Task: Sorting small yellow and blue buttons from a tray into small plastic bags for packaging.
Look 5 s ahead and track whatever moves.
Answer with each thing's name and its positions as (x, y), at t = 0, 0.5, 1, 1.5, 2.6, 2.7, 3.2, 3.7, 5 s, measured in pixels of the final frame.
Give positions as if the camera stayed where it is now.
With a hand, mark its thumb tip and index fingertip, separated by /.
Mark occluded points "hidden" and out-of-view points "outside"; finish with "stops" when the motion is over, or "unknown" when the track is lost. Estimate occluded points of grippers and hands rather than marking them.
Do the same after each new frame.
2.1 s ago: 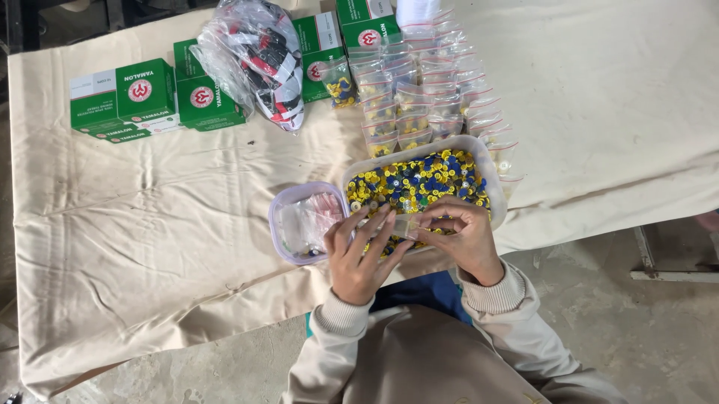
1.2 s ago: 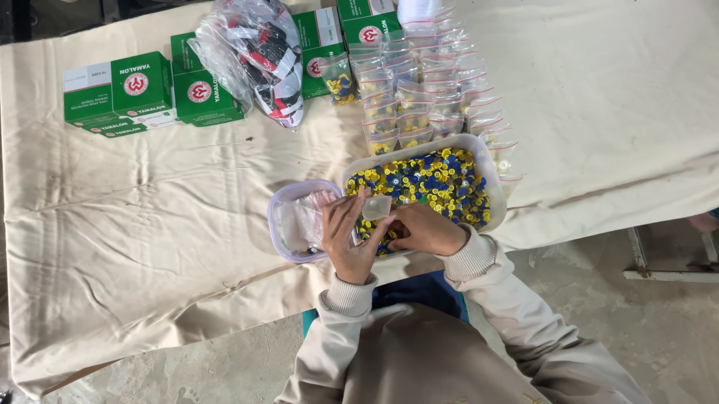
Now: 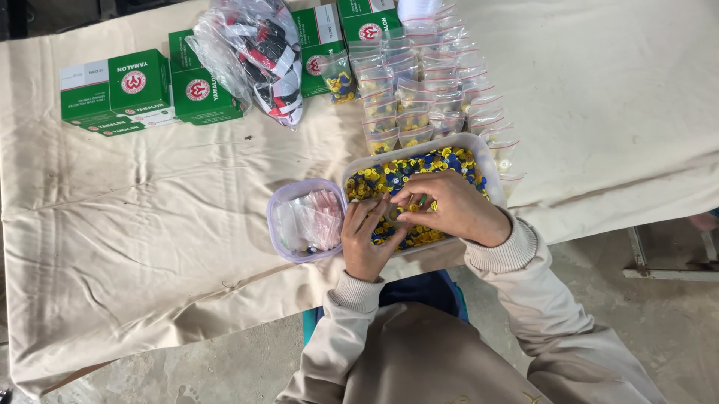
small clear zip bag: (389, 212) (383, 208) (372, 209) (376, 209) (390, 213) (389, 213) (392, 212) (391, 215) (373, 206)
left hand: (404, 218)/(388, 198) (398, 216)/(373, 190) (389, 215)/(358, 189) (391, 216)/(363, 189) (403, 214)/(387, 194) (402, 215)/(387, 194) (402, 216)/(389, 201) (403, 218)/(388, 200) (388, 211)/(362, 188)
right hand: (399, 215)/(396, 205) (411, 194)/(405, 190) (377, 248)/(381, 233) (386, 241)/(388, 231) (399, 206)/(399, 200) (401, 209)/(399, 202) (400, 216)/(398, 201) (400, 209)/(394, 205) (380, 240)/(382, 229)

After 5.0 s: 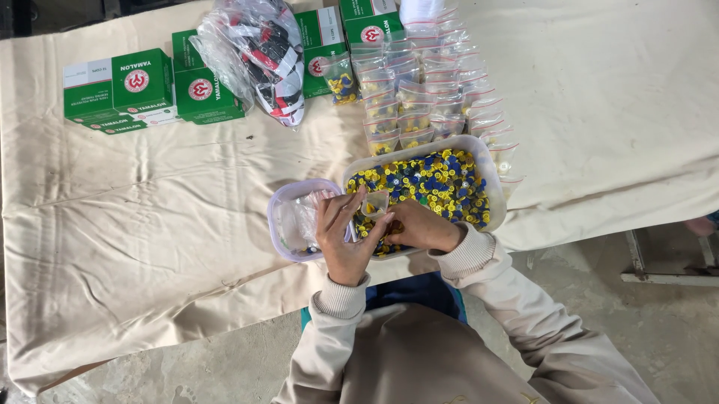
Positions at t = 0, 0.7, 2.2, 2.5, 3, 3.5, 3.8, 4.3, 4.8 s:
small clear zip bag: (374, 205) (394, 210) (367, 202) (366, 203) (380, 210) (390, 212) (390, 211) (366, 203) (366, 203)
left hand: (389, 211)/(364, 187) (404, 215)/(389, 197) (383, 210)/(355, 188) (381, 209)/(355, 185) (394, 219)/(371, 196) (402, 213)/(386, 196) (403, 216)/(388, 201) (382, 212)/(353, 186) (381, 211)/(354, 188)
right hand: (380, 240)/(382, 230) (411, 206)/(403, 202) (361, 249)/(379, 237) (362, 242)/(381, 238) (397, 215)/(397, 207) (400, 213)/(394, 200) (392, 214)/(393, 198) (372, 237)/(374, 223) (359, 243)/(381, 238)

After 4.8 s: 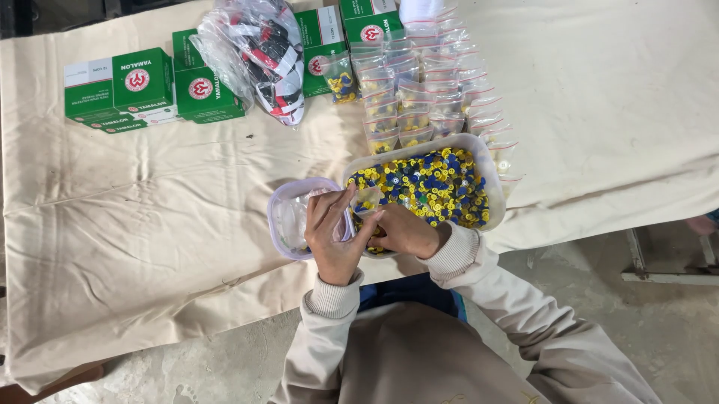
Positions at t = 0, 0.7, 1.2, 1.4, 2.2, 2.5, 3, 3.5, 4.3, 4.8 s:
small clear zip bag: (365, 201) (387, 211) (390, 210) (392, 210) (388, 209) (378, 207) (383, 210) (390, 209) (386, 207) (355, 174)
left hand: (380, 209)/(353, 186) (399, 219)/(378, 195) (401, 213)/(384, 196) (402, 215)/(388, 197) (397, 215)/(380, 192) (388, 214)/(367, 189) (395, 216)/(376, 194) (399, 213)/(386, 194) (407, 214)/(410, 202) (348, 172)/(351, 169)
right hand: (358, 242)/(381, 236) (414, 203)/(409, 193) (405, 209)/(397, 201) (409, 209)/(401, 203) (401, 189)/(398, 187) (383, 238)/(381, 223) (413, 203)/(409, 200) (393, 218)/(397, 208) (394, 199)/(390, 204) (417, 178)/(411, 165)

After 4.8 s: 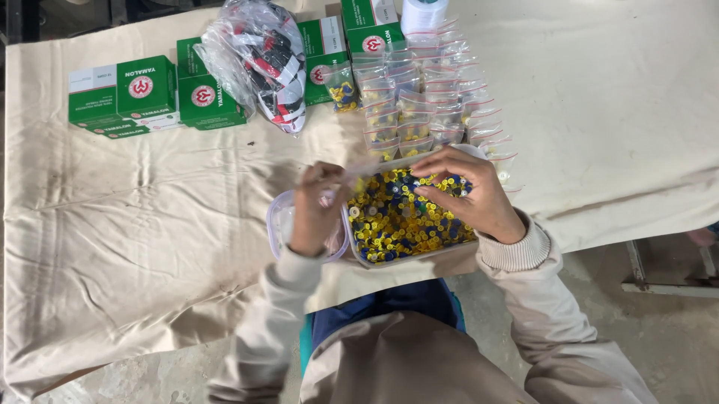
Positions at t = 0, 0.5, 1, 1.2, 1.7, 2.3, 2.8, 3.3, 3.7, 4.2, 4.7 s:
small clear zip bag: (355, 184) (341, 91) stops
small clear zip bag: hidden hidden hidden hidden hidden (332, 228) (367, 235) (385, 231) (391, 234) (397, 228) (400, 222)
left hand: (348, 181)/(352, 178) (329, 98)/(331, 95) (337, 118)/(330, 108) (340, 116)/(335, 106) (323, 159)/(322, 154) (336, 234)/(336, 232) (364, 227)/(366, 226) (398, 244)/(389, 205) (403, 241)/(397, 210) (402, 235)/(402, 209) (394, 232)/(384, 189)
right hand: (417, 188)/(411, 176) (436, 213)/(431, 203) (435, 212)/(431, 202) (435, 213)/(431, 203) (434, 213)/(430, 204) (421, 225)/(416, 217) (394, 229)/(385, 225) (398, 235)/(398, 235) (399, 234)/(398, 236) (400, 233)/(398, 227) (416, 225)/(417, 209)

